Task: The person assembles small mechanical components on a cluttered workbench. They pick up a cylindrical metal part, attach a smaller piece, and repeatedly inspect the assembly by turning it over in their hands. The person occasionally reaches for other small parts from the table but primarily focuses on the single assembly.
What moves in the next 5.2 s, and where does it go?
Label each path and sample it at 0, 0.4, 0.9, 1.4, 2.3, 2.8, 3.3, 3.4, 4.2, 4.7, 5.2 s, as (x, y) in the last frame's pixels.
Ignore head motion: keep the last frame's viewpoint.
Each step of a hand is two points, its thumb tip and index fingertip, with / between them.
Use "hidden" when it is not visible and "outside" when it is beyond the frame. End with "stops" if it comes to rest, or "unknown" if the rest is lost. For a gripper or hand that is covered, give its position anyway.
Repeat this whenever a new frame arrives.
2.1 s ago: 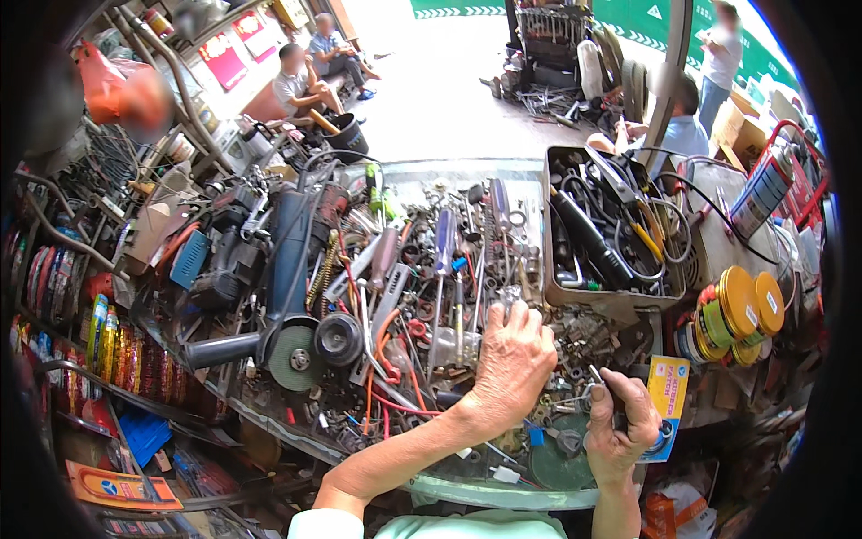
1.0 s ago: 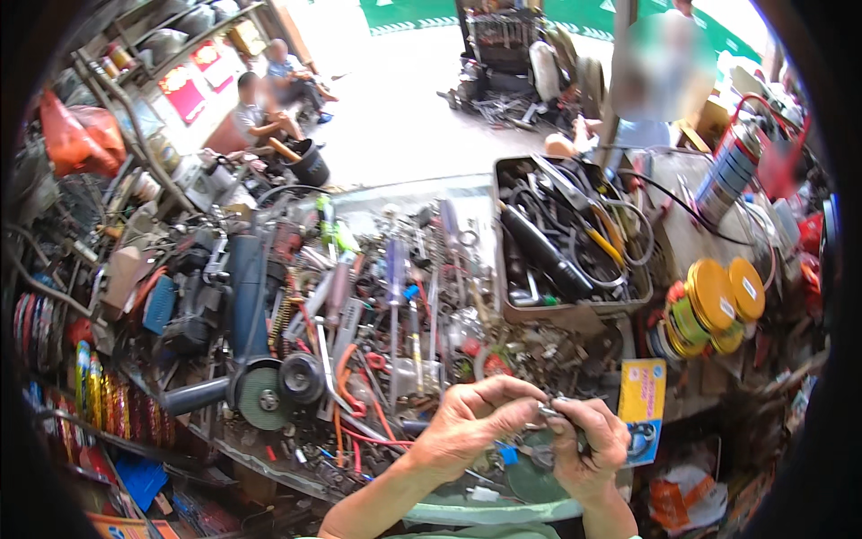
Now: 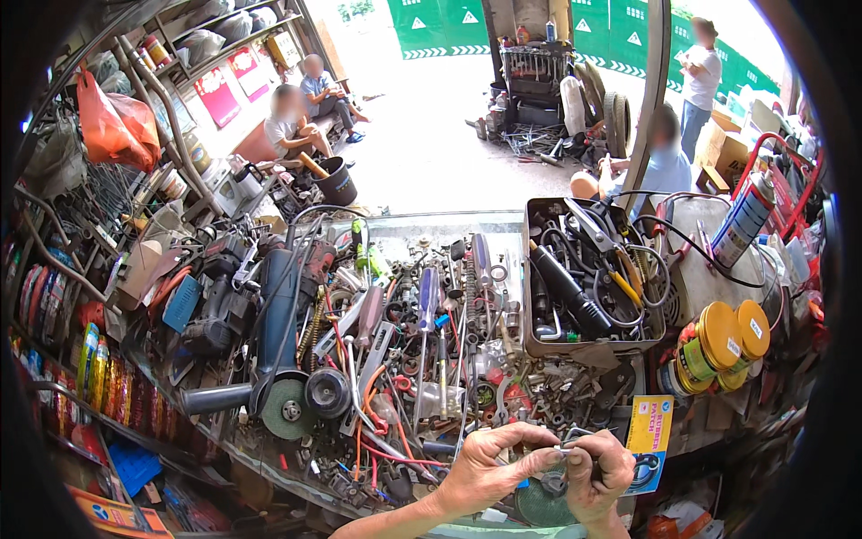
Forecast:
small silver cylindrical metal sleeve: (559, 453) (559, 450) (556, 453) (562, 455) (553, 449) (553, 451) (547, 452) (551, 456) (550, 454) (555, 451) (536, 451)
thin metal bolt: (568, 453) (569, 452) hidden hidden hidden hidden hidden hidden hidden hidden (545, 455)
left hand: (552, 460)/(555, 442) (549, 459)/(555, 436) (548, 464)/(553, 441) (551, 461)/(559, 443) (548, 458)/(553, 437) (545, 460)/(554, 438) (531, 459)/(546, 444) (532, 463)/(545, 447) (536, 467)/(545, 452) (538, 461)/(543, 447) (525, 460)/(531, 443)
right hand: (568, 449)/(572, 448) (563, 453)/(568, 447) (565, 451)/(576, 456) (565, 460)/(575, 450) (559, 453)/(557, 446) (557, 456)/(557, 444) (550, 459)/(550, 449) (551, 459)/(551, 452) (549, 455)/(546, 455) (548, 458)/(553, 441) (537, 459)/(548, 444)

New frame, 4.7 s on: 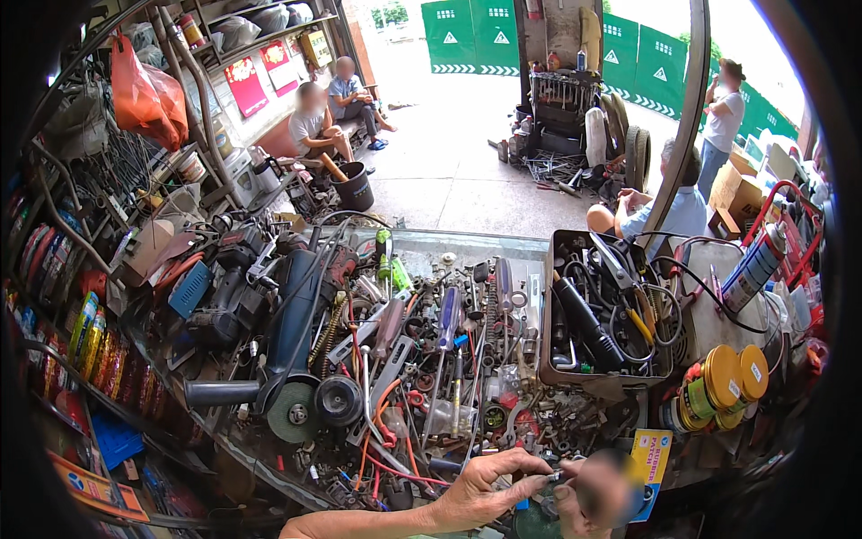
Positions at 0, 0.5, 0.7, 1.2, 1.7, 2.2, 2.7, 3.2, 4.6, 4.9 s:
small silver cylindrical metal sleeve: (555, 476) (538, 475) (540, 473) (529, 472) (536, 474) (540, 478) (536, 475) (537, 480) (532, 471) (533, 472)
left hand: (537, 484)/(544, 472) (526, 483)/(534, 467) (526, 477)/(535, 459) (520, 476)/(530, 464) (527, 482)/(537, 464) (528, 489)/(541, 466) (521, 482)/(530, 461) (522, 493)/(532, 473) (523, 483)/(527, 455) (515, 477)/(525, 456)

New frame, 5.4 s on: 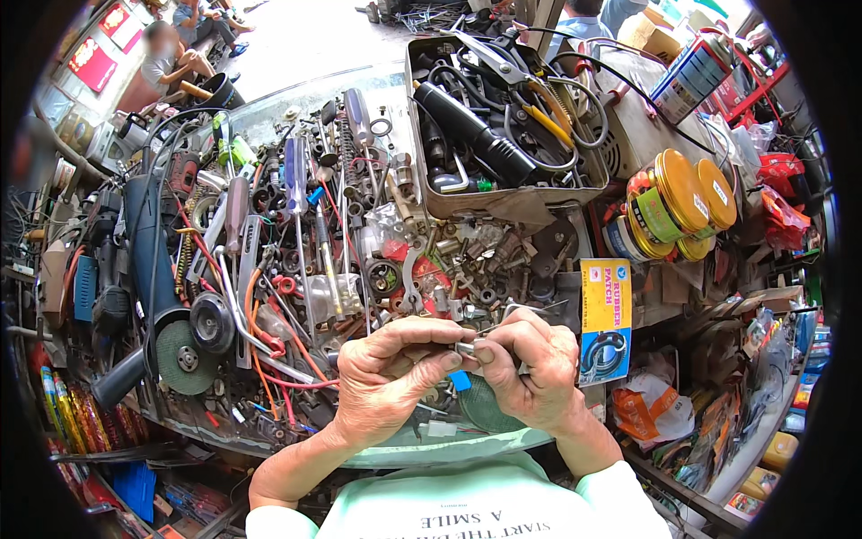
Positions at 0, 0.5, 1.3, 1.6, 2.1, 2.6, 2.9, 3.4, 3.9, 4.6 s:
small silver cylindrical metal sleeve: (465, 349) (469, 347) (467, 347) (463, 344) (469, 342) (457, 338) (450, 336) (460, 324) (430, 315) (423, 335)
thin metal bolt: (475, 353) (481, 348) (481, 348) hidden hidden hidden hidden hidden (445, 316) (437, 332)
left hand: (452, 363)/(457, 329) (459, 368)/(465, 332) (446, 355)/(458, 330) (443, 349)/(456, 323) (454, 354)/(463, 327) (450, 343)/(459, 324) (437, 342)/(449, 327) (434, 343)/(442, 308) (400, 326)/(411, 291) (401, 342)/(410, 302)
right hand: (469, 348)/(483, 345) (473, 343)/(484, 348) (466, 355)/(476, 334) (461, 355)/(476, 332) (476, 338)/(479, 338) (463, 335)/(478, 333) (458, 341)/(470, 322) (477, 329)/(482, 304) (448, 326)/(451, 304) (432, 339)/(434, 317)

